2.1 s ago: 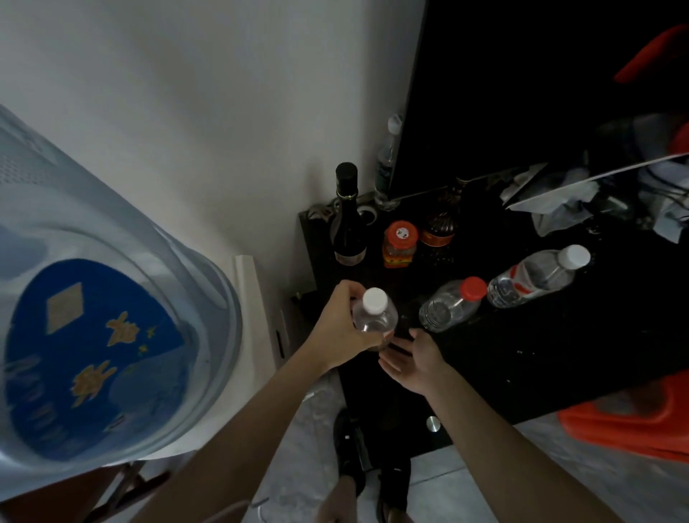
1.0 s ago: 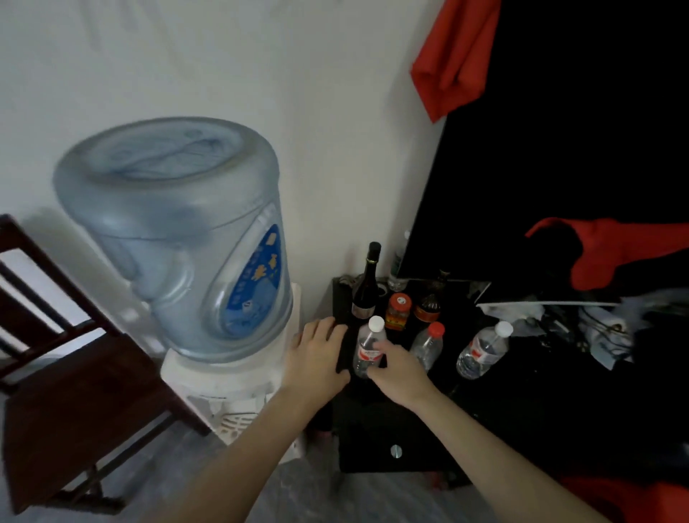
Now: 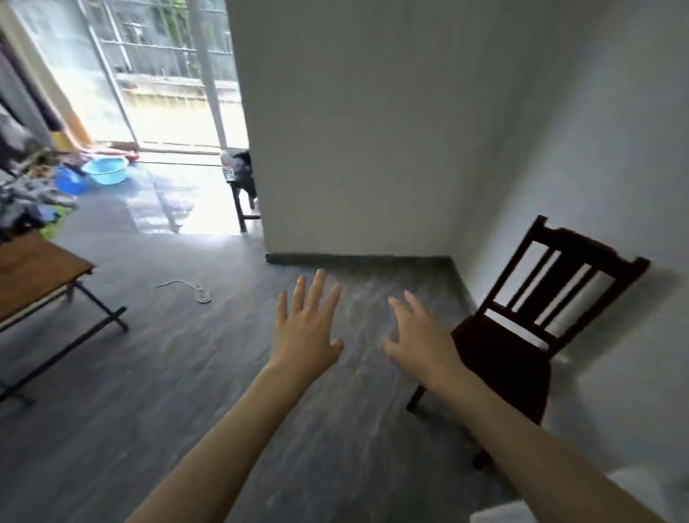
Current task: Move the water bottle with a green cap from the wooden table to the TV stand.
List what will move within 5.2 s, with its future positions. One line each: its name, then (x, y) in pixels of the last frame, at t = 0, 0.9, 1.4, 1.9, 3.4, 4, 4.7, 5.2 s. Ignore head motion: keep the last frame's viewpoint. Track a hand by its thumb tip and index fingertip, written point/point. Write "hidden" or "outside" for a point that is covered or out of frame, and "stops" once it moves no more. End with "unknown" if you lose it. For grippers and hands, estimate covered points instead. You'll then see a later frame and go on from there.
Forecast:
left hand: (344, 331)/(337, 277) outside outside outside outside outside outside outside
right hand: (382, 335)/(392, 293) outside outside outside outside outside outside outside

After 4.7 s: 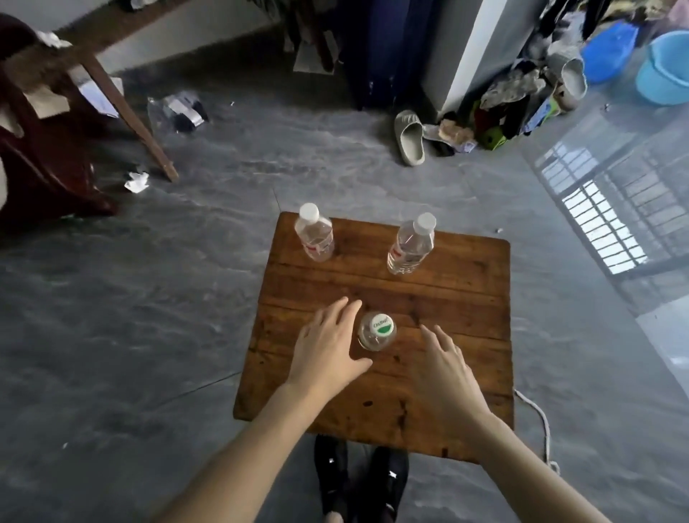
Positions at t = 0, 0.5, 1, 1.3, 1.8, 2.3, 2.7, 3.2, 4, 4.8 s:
green-capped water bottle with green label: (377, 331) (378, 336) (427, 294) (642, 276) hidden hidden hidden hidden hidden hidden
left hand: (373, 357)/(358, 294) (383, 362)/(382, 316) (454, 349)/(434, 260) outside unknown
right hand: (419, 365)/(421, 323) (396, 365)/(402, 328) (433, 345)/(418, 327) (546, 375)/(470, 331) unknown

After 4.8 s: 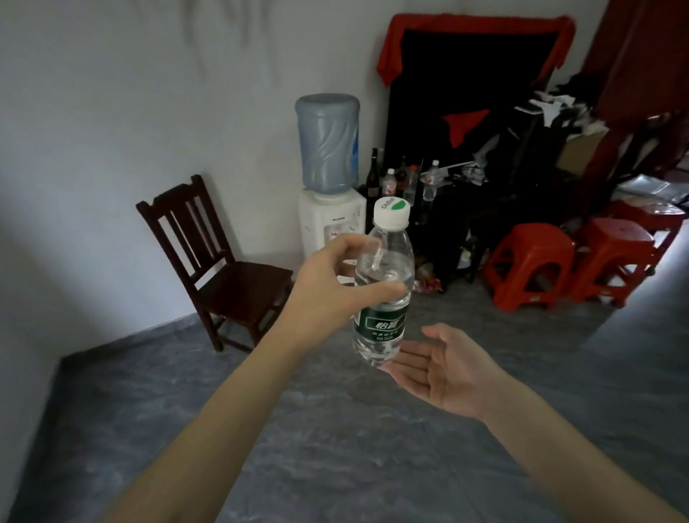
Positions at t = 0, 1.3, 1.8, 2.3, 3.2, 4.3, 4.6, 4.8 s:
green-capped water bottle with green label: (383, 283) (413, 139) (417, 135) (437, 125) (425, 184) (426, 196) stops
left hand: (402, 287)/(381, 245) (422, 133)/(413, 125) (422, 131)/(416, 125) (442, 124)/(436, 115) (430, 184)/(426, 177) (420, 185)/(415, 172) (411, 164)/(404, 152) (399, 157)/(389, 144)
right hand: (417, 332)/(386, 350) (428, 184)/(411, 192) (433, 171)/(417, 180) (446, 158)/(434, 164) (437, 198)/(429, 205) (442, 175)/(439, 179) (428, 154)/(428, 153) (410, 153)/(409, 144)

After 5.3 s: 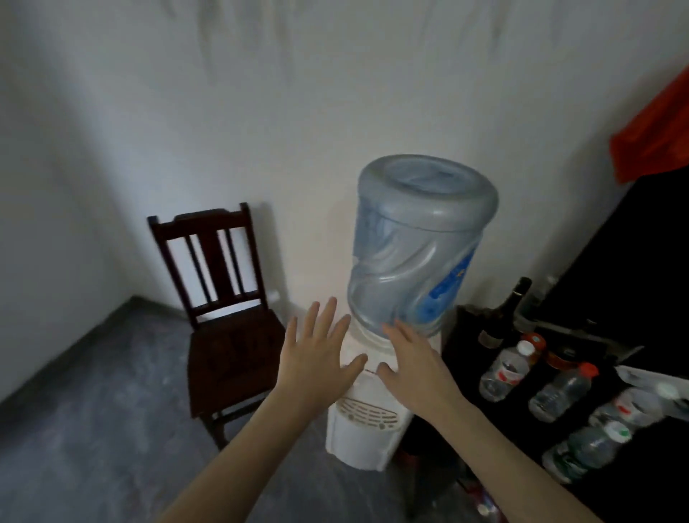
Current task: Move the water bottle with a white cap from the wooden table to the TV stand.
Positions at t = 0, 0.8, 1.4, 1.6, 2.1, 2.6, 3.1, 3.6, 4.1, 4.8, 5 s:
left hand: (364, 353)/(346, 310) outside unknown
right hand: (377, 361)/(386, 317) outside unknown

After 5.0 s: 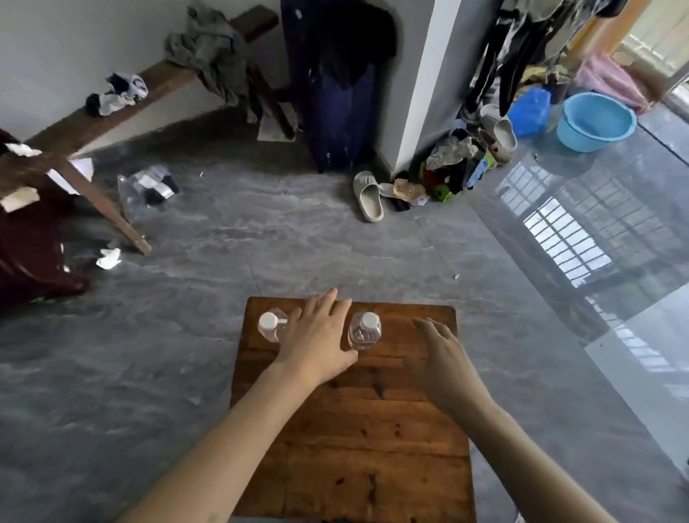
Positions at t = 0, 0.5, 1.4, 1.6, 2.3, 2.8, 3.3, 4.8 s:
white-capped water bottle with barcode label: (365, 330) (365, 330) (399, 300) (457, 295) hidden hidden hidden hidden
left hand: (359, 350)/(349, 292) (362, 353)/(351, 301) (419, 324)/(396, 277) (497, 339)/(465, 258) unknown
right hand: (410, 358)/(415, 315) (390, 357)/(391, 329) (414, 327)/(395, 329) (452, 310)/(410, 325) outside/(679, 277) unknown

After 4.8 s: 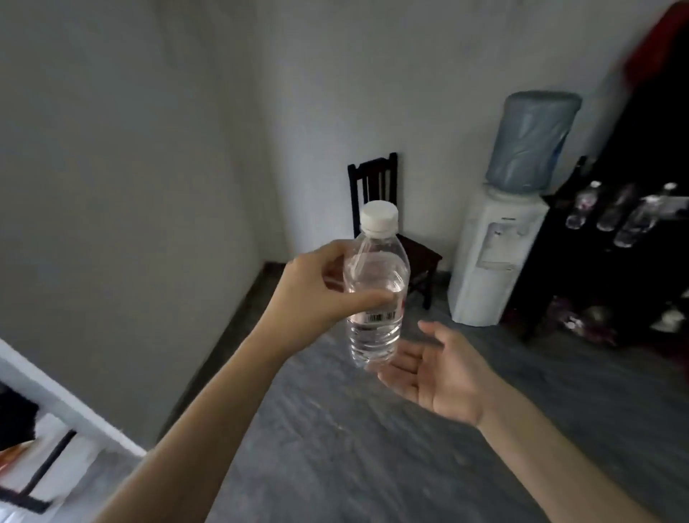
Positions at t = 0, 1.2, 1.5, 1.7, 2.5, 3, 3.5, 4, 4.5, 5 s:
white-capped water bottle with barcode label: (377, 286) (598, 211) (632, 184) (623, 176) (618, 139) (657, 133) (655, 139) (640, 143) (623, 171) (610, 199)
left hand: (389, 298)/(377, 255) (614, 210)/(611, 186) (648, 184)/(639, 164) (638, 177)/(630, 158) (627, 139)/(627, 130) (667, 133)/(664, 125) (664, 140)/(656, 133) (648, 144)/(643, 137) (631, 172)/(622, 167) (615, 205)/(612, 193)
right hand: (414, 326)/(379, 348) (611, 275)/(565, 283) (636, 243)/(591, 252) (626, 231)/(587, 240) (618, 187)/(594, 193) (653, 176)/(630, 183) (651, 179)/(632, 185) (641, 182)/(624, 187) (623, 202)/(609, 205) (613, 228)/(603, 228)

